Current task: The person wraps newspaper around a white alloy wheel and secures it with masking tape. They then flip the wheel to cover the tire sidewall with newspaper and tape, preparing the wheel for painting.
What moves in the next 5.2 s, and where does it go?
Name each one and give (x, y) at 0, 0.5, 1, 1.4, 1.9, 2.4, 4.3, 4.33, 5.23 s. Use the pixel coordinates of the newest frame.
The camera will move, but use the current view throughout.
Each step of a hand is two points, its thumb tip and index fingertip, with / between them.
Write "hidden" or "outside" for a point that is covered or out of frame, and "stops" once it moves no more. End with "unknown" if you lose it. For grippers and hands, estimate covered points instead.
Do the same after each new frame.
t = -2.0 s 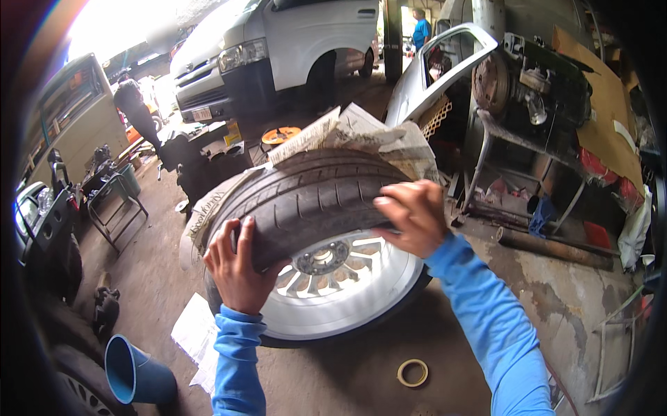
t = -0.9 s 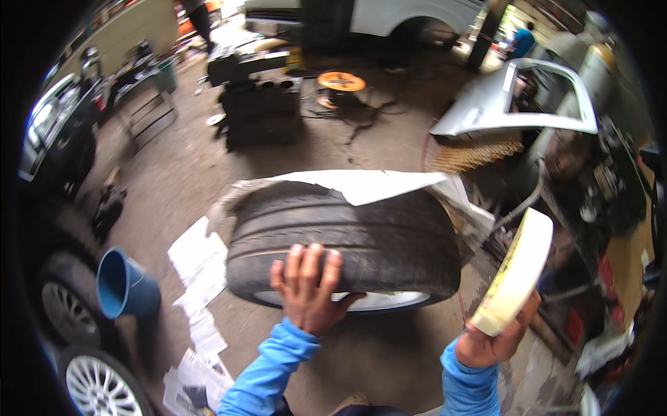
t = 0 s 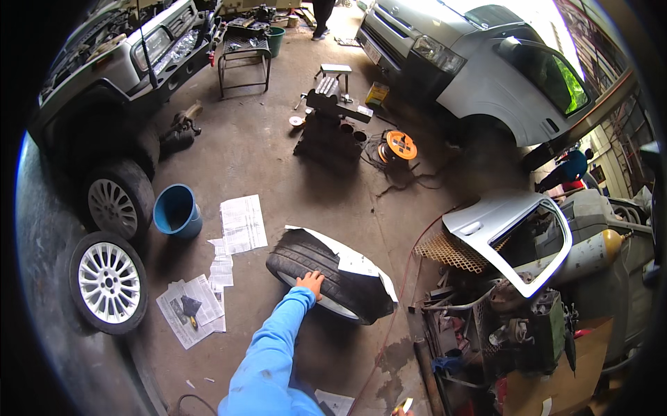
white alloy wheel masked with newspaper: (331, 276) (335, 274) (339, 271) (335, 279) (332, 282) (331, 292) (227, 339) (224, 339) (198, 356)
roll of masking tape: (406, 406) (450, 294) (372, 256) (364, 276) (367, 280) (354, 286) (261, 321) (257, 322) (251, 336)
left hand: (320, 298)/(322, 278) (326, 285)/(312, 280) (292, 279)/(281, 296) (285, 298)/(280, 318) (298, 304)/(295, 324) (304, 340)/(309, 343) (240, 360)/(257, 368) (234, 363)/(251, 372) (171, 393)/(186, 398)
right hand: (392, 400)/(393, 402) (445, 297)/(449, 295) (374, 259)/(378, 250) (368, 283)/(371, 264) (370, 286)/(371, 272) (362, 295)/(356, 280) (251, 336)/(253, 320) (248, 340)/(248, 324) (250, 340)/(260, 335)

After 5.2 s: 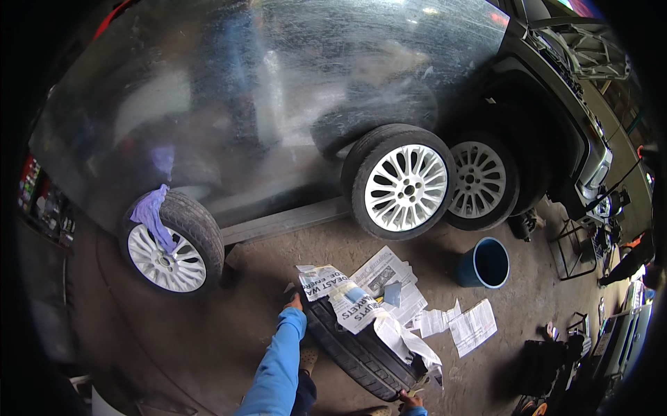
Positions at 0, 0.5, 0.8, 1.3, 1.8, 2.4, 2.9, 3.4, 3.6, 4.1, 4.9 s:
white alloy wheel masked with newspaper: (363, 335) (327, 318) (323, 298) (300, 293) (302, 292) (296, 271) (294, 262) (296, 264) (297, 264) (303, 271) (299, 279)
roll of masking tape: (407, 396) (355, 381) (383, 392) (347, 364) (304, 377) (216, 335) (206, 317) (249, 360) (321, 392) hidden hidden
left hand: (297, 292)/(288, 303) (302, 325)/(279, 331) (280, 265)/(264, 273) (247, 243)/(242, 259) (268, 227)/(262, 235) (310, 205)/(300, 207) (250, 219)/(249, 219) (230, 227)/(231, 229) (234, 225)/(233, 227) (243, 225)/(239, 226) (229, 231)/(222, 235)
right hand: (397, 390)/(401, 395) (336, 378)/(354, 383) (377, 381)/(377, 386) (357, 348)/(354, 364) (321, 362)/(315, 377) (232, 333)/(229, 331) (220, 303)/(214, 302) (244, 354)/(244, 361) (319, 386)/(319, 386) outside outside

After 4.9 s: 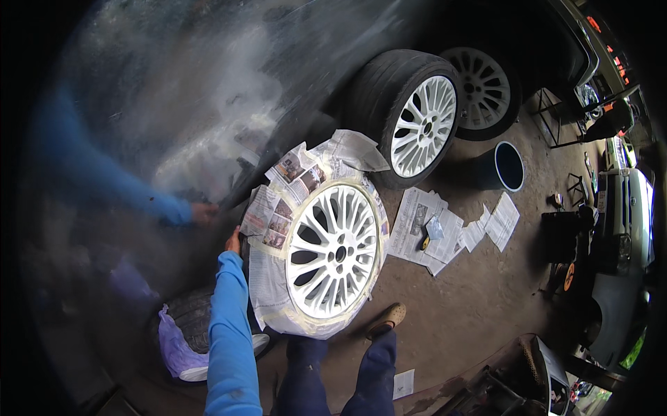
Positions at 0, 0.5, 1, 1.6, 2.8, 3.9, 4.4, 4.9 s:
roll of masking tape: hidden hidden (414, 343) (400, 265) (407, 249) (391, 302) (399, 276) (449, 292)
flat metal spreader plate: (435, 228) (435, 228) (435, 228) (450, 228) (423, 239) (407, 287) (417, 261) (464, 280)
putty knife with yellow and black handle: (426, 242) (426, 242) (426, 242) (426, 242) (426, 242) (395, 316) (399, 294) (455, 306)
folded newspaper sheet with red print: (502, 222) (502, 222) (502, 222) (502, 222) (502, 222) (502, 222) (502, 222) (527, 204)
left hand: (238, 225)/(238, 233) (240, 231)/(240, 235) (292, 309)/(285, 297) (403, 265)/(402, 265) (410, 248)/(407, 245) (399, 303)/(392, 299) (408, 279)/(401, 277) (457, 296)/(452, 296)
right hand: outside/(427, 415) outside (405, 357)/(411, 353) (430, 244)/(439, 240) (428, 254)/(437, 255) (448, 321)/(450, 323) (494, 278)/(495, 274) (493, 245)/(498, 240)

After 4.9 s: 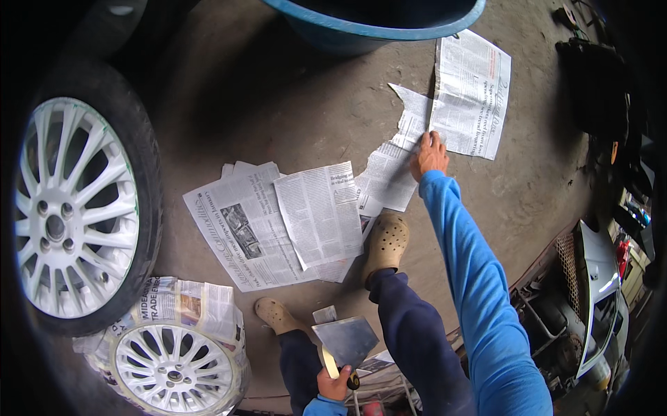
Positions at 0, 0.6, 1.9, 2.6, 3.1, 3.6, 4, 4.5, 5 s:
roll of masking tape: (329, 363) (306, 368) (292, 369) (288, 370) (288, 369) (293, 369) (295, 367) (305, 364) (316, 357)
flat metal spreader plate: (346, 341) (272, 361) (229, 380) (225, 369) (227, 367) (249, 368) (257, 374) (269, 388) (272, 392)
putty knife with yellow and black handle: (351, 379) (338, 381) (328, 378) (324, 381) (324, 381) (324, 382) (325, 379) (335, 375) (347, 363)
folded newspaper sheet with red print: (471, 94) (445, 111) (276, 245) (213, 258) (223, 262) (303, 237) (303, 239) (299, 255) (270, 278)
stack of newspaper sheets: (279, 224) (279, 224) (279, 224) (276, 220) (282, 224) (307, 211) (307, 212) (304, 217) (293, 222)
left hand: (347, 366)/(341, 360) (323, 372)/(319, 361) (307, 372)/(301, 362) (303, 372)/(300, 365) (304, 372)/(300, 362) (309, 371)/(305, 360) (311, 370)/(307, 358) (321, 368)/(316, 358) (332, 361)/(327, 354)
right hand: (421, 155)/(428, 136) (426, 164)/(428, 137) (345, 198)/(389, 182) (287, 225)/(302, 212) (310, 222)/(329, 209) (361, 220)/(393, 221) (365, 222)/(386, 222) (358, 236)/(364, 223) (350, 246)/(359, 230)

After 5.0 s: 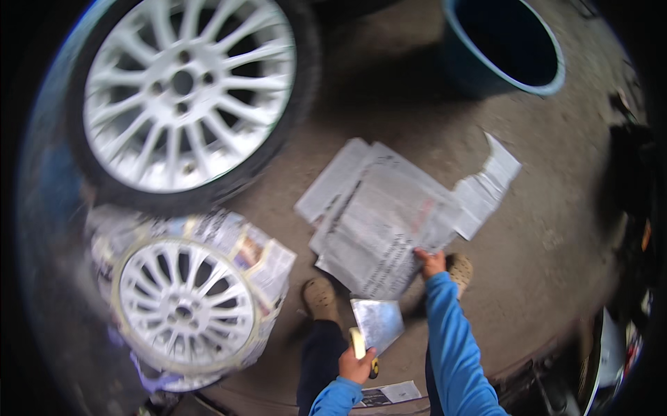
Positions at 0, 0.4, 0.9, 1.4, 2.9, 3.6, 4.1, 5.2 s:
roll of masking tape: (357, 343) (342, 382) outside hidden outside outside (131, 412) (121, 406)
flat metal spreader plate: (377, 323) (349, 376) outside hidden outside (146, 415) (123, 408) (105, 393)
putty knife with yellow and black handle: (372, 365) (364, 399) hidden hidden hidden outside (126, 405) (115, 403)
folded newspaper sheet with red print: (388, 229) (503, 265) hidden hidden hidden (50, 296) (64, 344) (64, 344)
stack of newspaper sheets: (370, 218) (502, 282) hidden hidden hidden (51, 300) (66, 348) (66, 348)
left hand: (374, 349)/(368, 344) (359, 388)/(352, 376) outside outside outside outside (130, 413)/(130, 409) (121, 407)/(123, 408)
right hand: (418, 248)/(426, 239) (537, 300)/(543, 287) outside outside unknown

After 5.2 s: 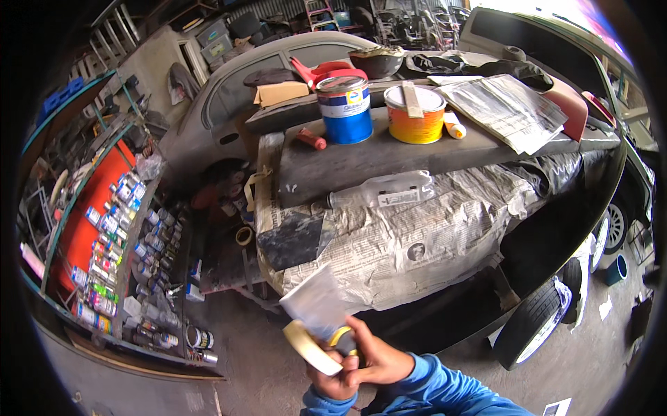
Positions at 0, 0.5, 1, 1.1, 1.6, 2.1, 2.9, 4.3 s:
roll of masking tape: (312, 348) (291, 230) hidden hidden hidden hidden hidden hidden
putty knife with yellow and black handle: (331, 322) (447, 334) (543, 369) (553, 374) outside (615, 375) hidden hidden
left hand: (353, 358)/(336, 363) (305, 256)/(281, 234) (501, 382)/(499, 376) (501, 395)/(504, 389) (497, 334)/(493, 329) unknown
right hand: (335, 386)/(332, 314) (442, 370)/(444, 342) (534, 394)/(533, 384) (543, 393)/(543, 386) (585, 414)/(581, 410) (612, 377)/(610, 379) unknown

